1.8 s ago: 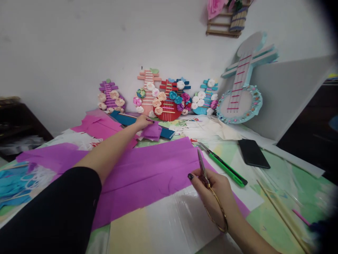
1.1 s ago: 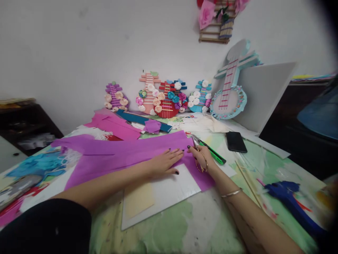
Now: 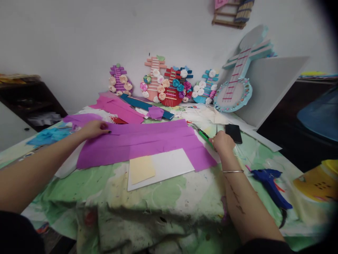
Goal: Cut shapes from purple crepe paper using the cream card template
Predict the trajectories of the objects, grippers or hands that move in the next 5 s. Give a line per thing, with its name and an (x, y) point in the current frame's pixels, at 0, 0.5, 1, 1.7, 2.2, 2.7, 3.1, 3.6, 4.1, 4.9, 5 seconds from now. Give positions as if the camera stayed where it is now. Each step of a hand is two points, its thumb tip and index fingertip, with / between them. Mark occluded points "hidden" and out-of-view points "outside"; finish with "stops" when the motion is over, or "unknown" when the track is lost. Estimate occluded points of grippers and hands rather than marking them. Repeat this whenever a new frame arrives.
gold-handled scissors: (216, 135) (219, 137) (223, 142) (229, 149) stops
large purple crepe paper sheet: (135, 141) (131, 142) (118, 136) (116, 140) stops
cream card template: (143, 169) (143, 169) (143, 169) (143, 164) (141, 174) (151, 144) (172, 142) (174, 150) (180, 150) (182, 156) (181, 156)
green utility knife: (204, 135) (204, 135) (204, 135) (198, 131) (199, 132) (199, 133) (202, 127) (203, 119) (187, 136) (185, 139) (184, 140)
left hand: (113, 128)/(108, 127) (112, 126)/(104, 128) (91, 109)/(83, 111) (145, 176)/(145, 166) (136, 194)/(146, 185) (142, 154)/(150, 145) (175, 152)/(180, 149) (177, 160)/(181, 159) (184, 168)/(186, 167) (163, 154)/(168, 150) (162, 153)/(167, 150)

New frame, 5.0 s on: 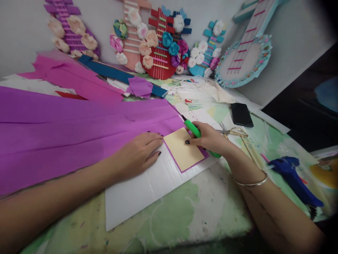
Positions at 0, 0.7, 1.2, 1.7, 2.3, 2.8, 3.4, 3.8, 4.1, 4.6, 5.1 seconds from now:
right hand: (186, 141)/(187, 131) (187, 143)/(193, 143) (187, 143)/(195, 142) (187, 143)/(194, 141) stops

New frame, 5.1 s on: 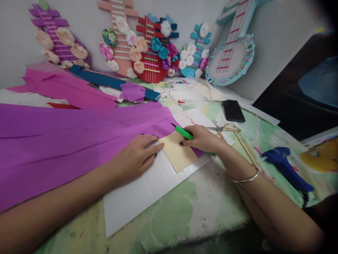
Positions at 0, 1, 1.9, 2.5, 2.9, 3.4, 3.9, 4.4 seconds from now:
green utility knife: (186, 134) (187, 134) (204, 122) (200, 127) (198, 126) (220, 121) (209, 130) (207, 139)
left hand: (154, 153)/(163, 146) (154, 154)/(166, 146) (181, 158)/(178, 147) (181, 158)/(178, 148) (181, 157)/(182, 141) (182, 158)/(182, 142) (188, 158)/(183, 143) (188, 158)/(184, 141)
right hand: (182, 143)/(186, 141) (182, 144)/(186, 139) (202, 106)/(200, 118) (201, 129)/(195, 117) (196, 120)/(192, 112) (203, 115)/(200, 120) (190, 126)/(186, 123) (189, 136)/(184, 127)

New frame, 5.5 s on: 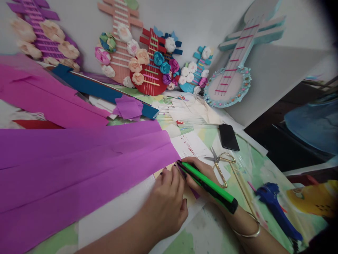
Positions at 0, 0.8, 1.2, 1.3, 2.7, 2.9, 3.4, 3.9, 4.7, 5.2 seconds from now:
green utility knife: (205, 183) (204, 186) (205, 186) (205, 187) (207, 188) (207, 188) (207, 188) (209, 189) (210, 190) (211, 191)
right hand: (187, 173)/(181, 164) (187, 174)/(181, 164) (188, 173)/(181, 164) (187, 173)/(181, 164) (190, 175)/(183, 166) (189, 175)/(183, 166) (190, 175)/(183, 167) (190, 175)/(183, 168) (189, 177)/(184, 171) (191, 179)/(185, 173)

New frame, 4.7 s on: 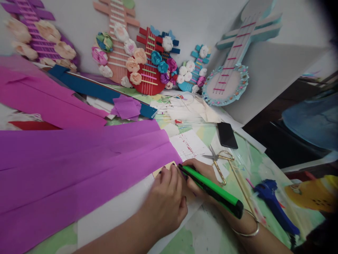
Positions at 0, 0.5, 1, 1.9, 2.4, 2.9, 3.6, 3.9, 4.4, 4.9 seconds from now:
green utility knife: (209, 188) (210, 188) (211, 189) (211, 188) (210, 199) (211, 200) (214, 203) (214, 204) (216, 206) (217, 207)
right hand: (188, 175)/(183, 170) (190, 177)/(183, 171) (189, 177)/(184, 172) (190, 180)/(185, 173) (191, 184)/(185, 173) (194, 185)/(186, 174) (195, 187)/(188, 177) (196, 188)/(188, 177) (198, 192)/(190, 181) (198, 193)/(190, 182)

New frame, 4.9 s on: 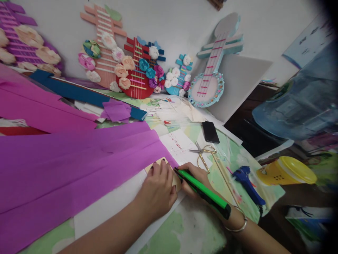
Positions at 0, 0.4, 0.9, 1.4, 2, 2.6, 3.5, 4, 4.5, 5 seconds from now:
green utility knife: (201, 190) (201, 192) (202, 192) (204, 195) (203, 196) (207, 198) (210, 203) (211, 206) (212, 205) (207, 201)
right hand: (186, 181)/(179, 172) (185, 182)/(179, 173) (187, 183)/(180, 175) (189, 184)/(182, 177) (188, 186)/(181, 179) (191, 187)/(184, 181) (193, 190)/(186, 183) (195, 193)/(187, 185) (195, 192)/(186, 182) (191, 189)/(183, 179)

